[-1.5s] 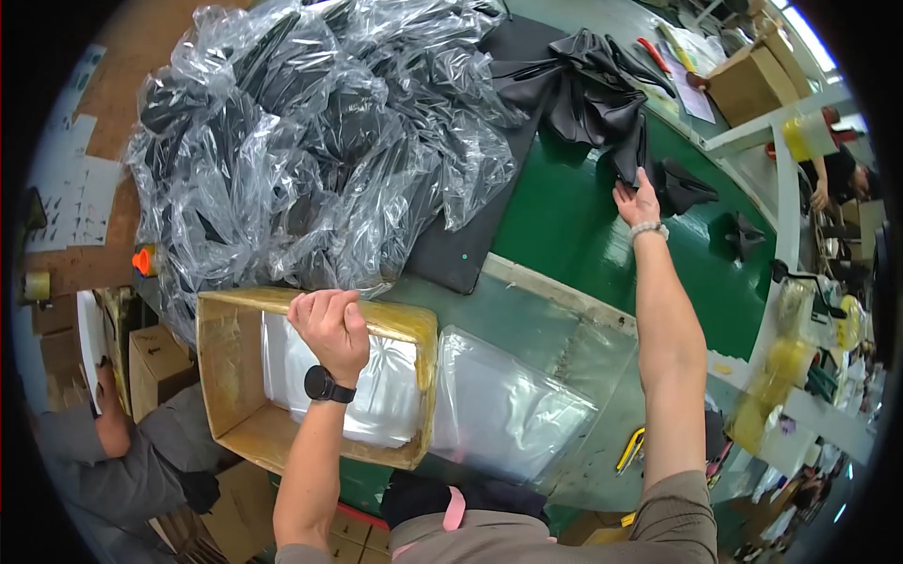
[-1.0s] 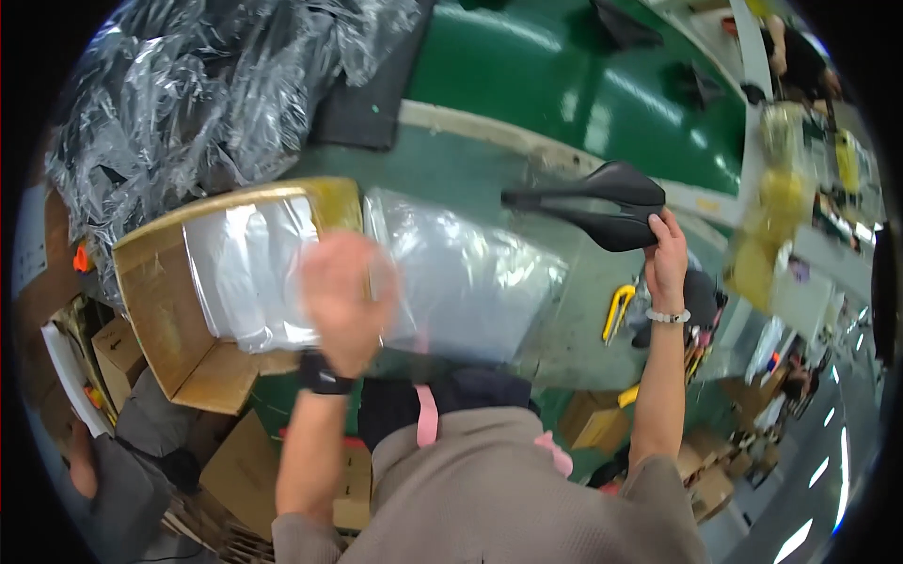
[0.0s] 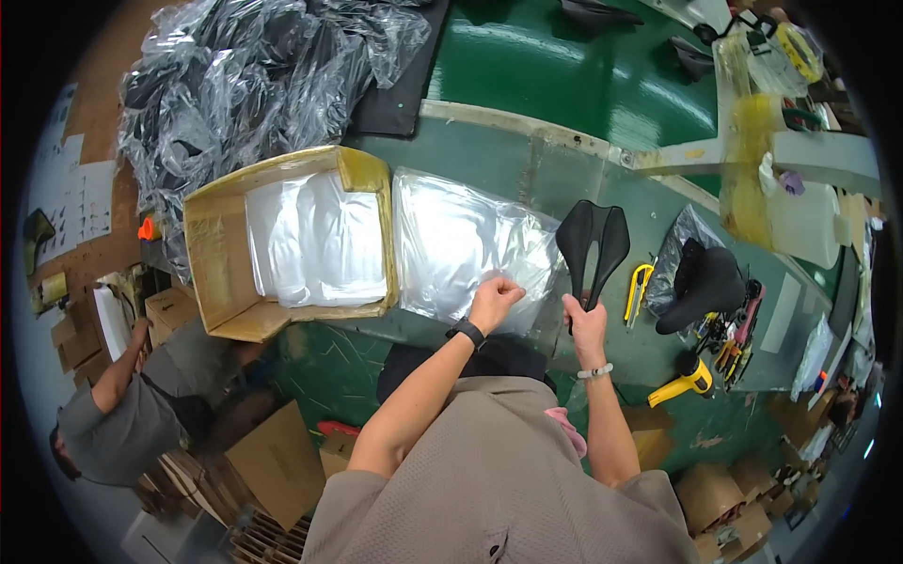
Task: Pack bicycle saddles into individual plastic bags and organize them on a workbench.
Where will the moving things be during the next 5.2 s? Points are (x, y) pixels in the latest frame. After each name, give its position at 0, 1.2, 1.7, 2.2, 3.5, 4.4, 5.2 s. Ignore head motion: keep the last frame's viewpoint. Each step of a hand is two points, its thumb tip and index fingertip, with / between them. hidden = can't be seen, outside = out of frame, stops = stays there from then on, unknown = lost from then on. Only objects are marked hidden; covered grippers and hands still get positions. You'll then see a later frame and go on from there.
black bicycle saddle: (593, 247) (535, 258) (504, 248) (472, 190) hidden hidden hidden
black bicycle saddle: (595, 14) (595, 14) (595, 14) (595, 14) outside (585, 214) (527, 251)
clear plastic bag: (476, 254) (467, 243) (435, 281) (459, 226) hidden hidden hidden
left hand: (521, 291)/(515, 293) (474, 245)/(479, 252) (551, 323)/(544, 317) (473, 262)/(487, 263) (312, 131)/(310, 135) (529, 314)/(519, 299) (511, 280)/(512, 279)
right hand: (566, 294)/(572, 295) (535, 305)/(556, 288) (534, 298)/(543, 299) (485, 265)/(480, 275) (584, 12)/outside (587, 237)/(610, 225) (523, 273)/(529, 273)

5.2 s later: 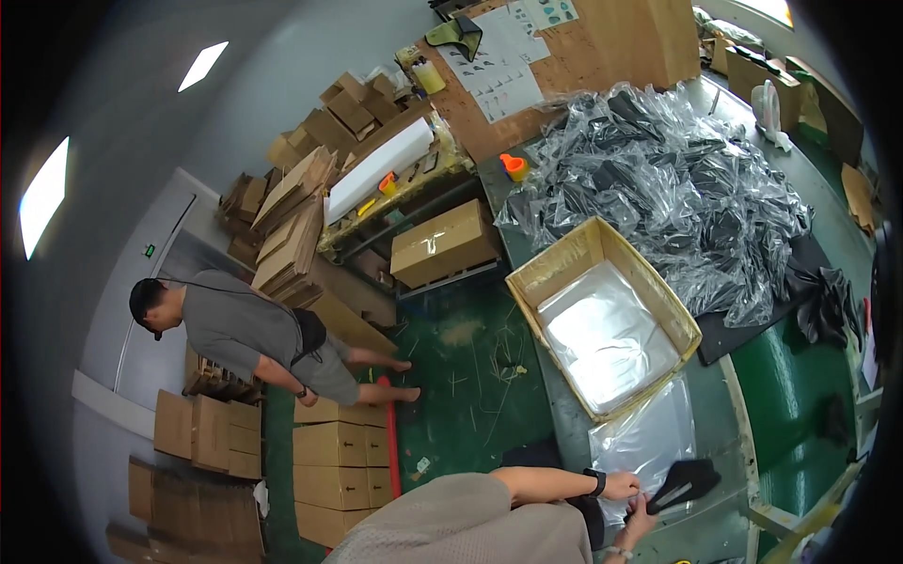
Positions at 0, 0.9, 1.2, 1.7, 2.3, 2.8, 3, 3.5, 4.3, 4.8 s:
black bicycle saddle: (686, 484) (689, 466) (635, 470) (694, 455) (634, 268) hidden hidden hidden hidden hidden
black bicycle saddle: hidden hidden hidden hidden hidden (807, 295) (807, 295) (797, 329) (697, 495) (709, 525)
clear plastic bag: (642, 444) (648, 457) (646, 465) (668, 441) (664, 328) hidden hidden hidden hidden hidden
left hand: (635, 491)/(633, 491) (658, 466)/(652, 467) (652, 438)/(649, 447) (653, 494)/(651, 494) (651, 339)/(654, 351) (665, 285)/(659, 281) (664, 290)/(659, 290) (669, 301)/(665, 301) (615, 510)/(637, 497) (632, 507)/(629, 502)
right hand: (644, 496)/(645, 500) (662, 495)/(669, 501) (623, 513)/(644, 510) (658, 512)/(661, 506) (635, 453)/(655, 428) (700, 423)/(707, 415) (763, 394)/(776, 388) (800, 369)/(806, 348) (680, 540)/(700, 523) outside

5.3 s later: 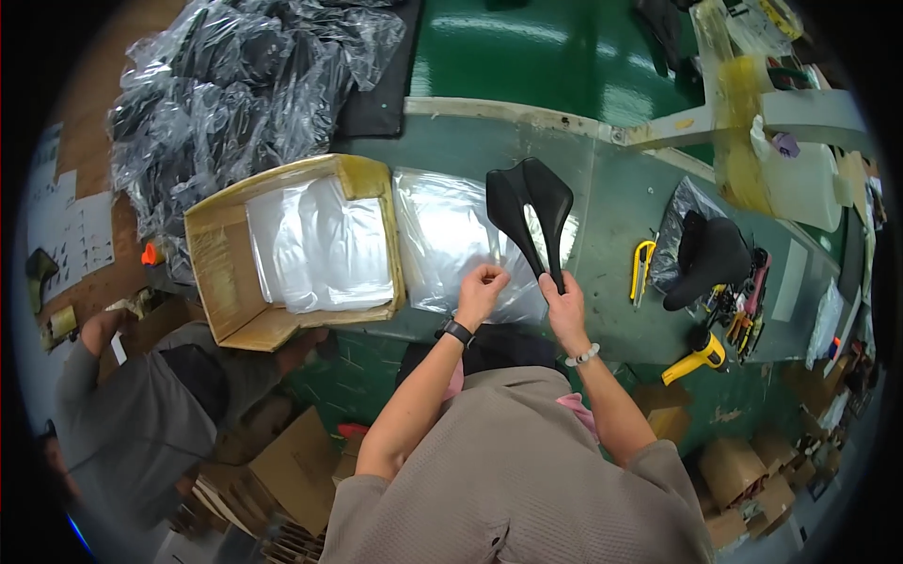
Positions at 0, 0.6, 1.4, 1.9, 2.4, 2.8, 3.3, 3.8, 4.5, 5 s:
black bicycle saddle: (531, 209) (530, 215) (471, 248) (306, 175) hidden hidden hidden hidden hidden hidden
black bicycle saddle: outside outside outside outside outside outside (501, 129) (590, 237) (544, 236) (563, 227)
clear plastic bag: (473, 247) (472, 251) (456, 233) (401, 170) hidden hidden hidden hidden hidden hidden
left hand: (505, 273)/(503, 274) (449, 270)/(449, 267) (502, 305)/(503, 298) (416, 220)/(420, 228) (303, 146)/(302, 149) (319, 142)/(315, 139) (373, 181)/(356, 163) (544, 287)/(536, 279) (517, 281)/(519, 284) (460, 257)/(462, 255)
right hand: (541, 275)/(540, 274) (546, 258)/(544, 263) (546, 288)/(543, 290) (436, 278)/(432, 267) (508, 108)/(509, 108) (538, 1)/outside (534, 160)/(556, 144) (599, 259)/(624, 250) (533, 275)/(550, 270) (554, 267)/(574, 257)

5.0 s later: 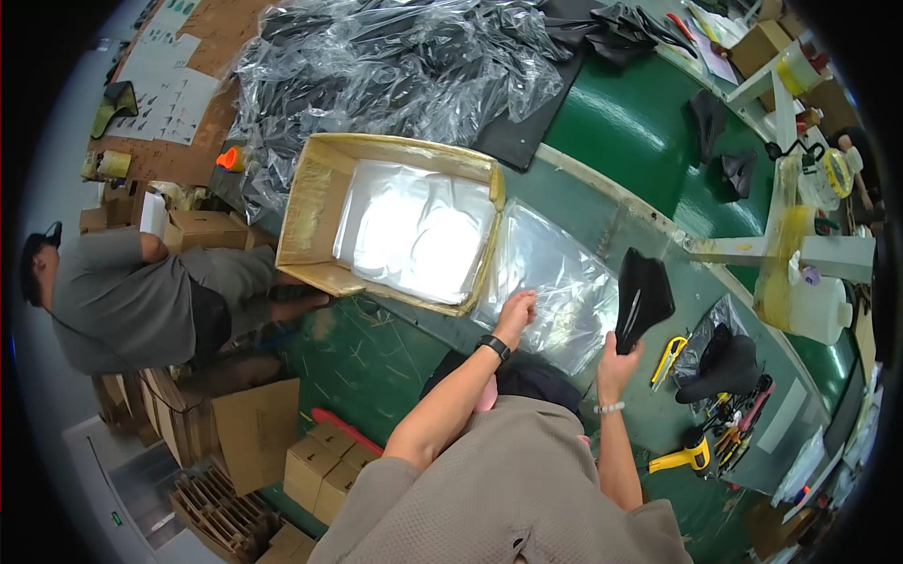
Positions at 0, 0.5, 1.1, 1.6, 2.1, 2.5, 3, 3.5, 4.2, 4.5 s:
black bicycle saddle: (642, 296) (552, 305) (585, 236) hidden hidden hidden hidden hidden hidden hidden
black bicycle saddle: (705, 123) (705, 123) (705, 123) (705, 123) (705, 123) (657, 159) (629, 266) (659, 310) (668, 307) (583, 327)
clear plastic bag: (550, 286) (525, 294) (584, 255) hidden hidden hidden hidden hidden hidden hidden
left hand: (531, 298)/(532, 297) (589, 319)/(590, 311) (555, 299)/(560, 294) (434, 122)/(426, 125) (454, 148)/(457, 145) (451, 141)/(451, 141) (564, 349)/(559, 342) (570, 347)/(564, 343) (550, 297)/(552, 298) (549, 284)/(552, 291)
right hand: (607, 334)/(623, 332) (579, 354)/(594, 334) (583, 302)/(578, 294) (571, 267)/(575, 256) (710, 166)/(706, 171) (681, 195)/(675, 200) (628, 305)/(616, 309) (625, 346)/(614, 351) (615, 339)/(620, 344) (583, 366)/(593, 363)

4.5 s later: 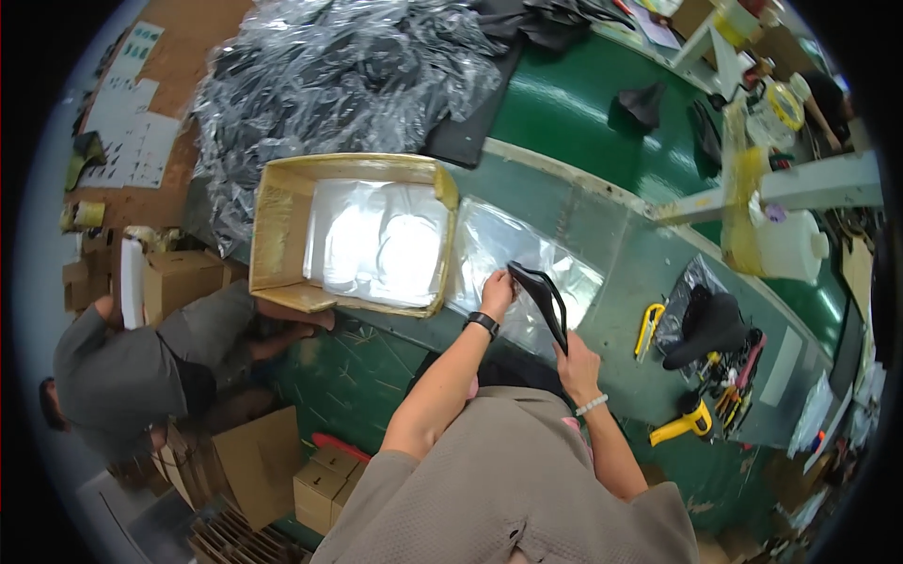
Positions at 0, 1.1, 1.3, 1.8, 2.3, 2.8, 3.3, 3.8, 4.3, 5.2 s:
clear plastic bag: (522, 279) (345, 85) hidden hidden hidden hidden hidden hidden hidden hidden
left hand: (512, 271)/(517, 277) (303, 115)/(323, 116) (451, 314)/(436, 315) (530, 351)/(534, 358) (577, 344)/(578, 347) (554, 410)/(543, 391) (551, 402)/(553, 375) (561, 399)/(558, 384) (538, 397)/(537, 387) (538, 401)/(529, 382)
right hand: (558, 344)/(568, 340) (514, 320)/(511, 307) (524, 357)/(525, 357) (541, 398)/(540, 394) (539, 403)/(538, 394) (548, 393)/(544, 396) (548, 397)/(539, 393) (540, 350)/(532, 337) (542, 385)/(538, 382) (538, 378)/(535, 380)

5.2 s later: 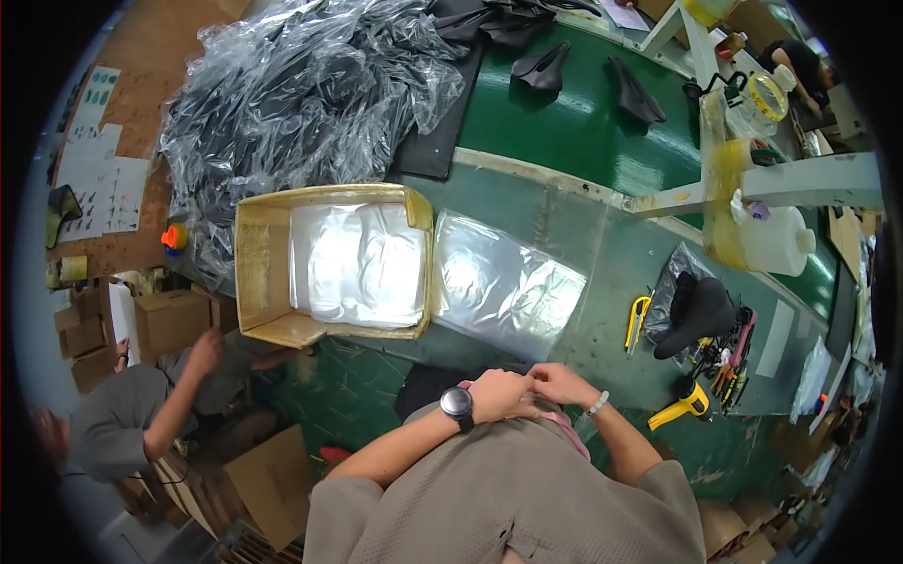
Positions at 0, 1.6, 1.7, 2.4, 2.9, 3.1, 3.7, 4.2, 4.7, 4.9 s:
black bicycle saddle: (540, 69) (540, 69) (540, 69) (600, 297) (540, 323) (528, 300) (414, 199) hidden hidden hidden
clear plastic bag: (505, 285) (502, 286) (504, 286) (498, 285) (507, 284) (505, 285) (430, 219) hidden hidden hidden
left hand: (531, 408)/(521, 389) (530, 331)/(530, 330) (527, 330)/(527, 329) (506, 301)/(508, 305) (514, 301)/(514, 306) (547, 359)/(547, 354) (427, 240)/(427, 224) (440, 409)/(431, 406) (428, 446)/(424, 443) (432, 442)/(424, 439)
right hand: (530, 383)/(527, 385) (590, 288)/(594, 279) (580, 295)/(584, 289) (574, 332)/(578, 330) (550, 357)/(563, 338) (549, 347)/(552, 344) (488, 330)/(488, 301) (526, 410)/(519, 407) (553, 380)/(546, 379) (513, 400)/(510, 395)

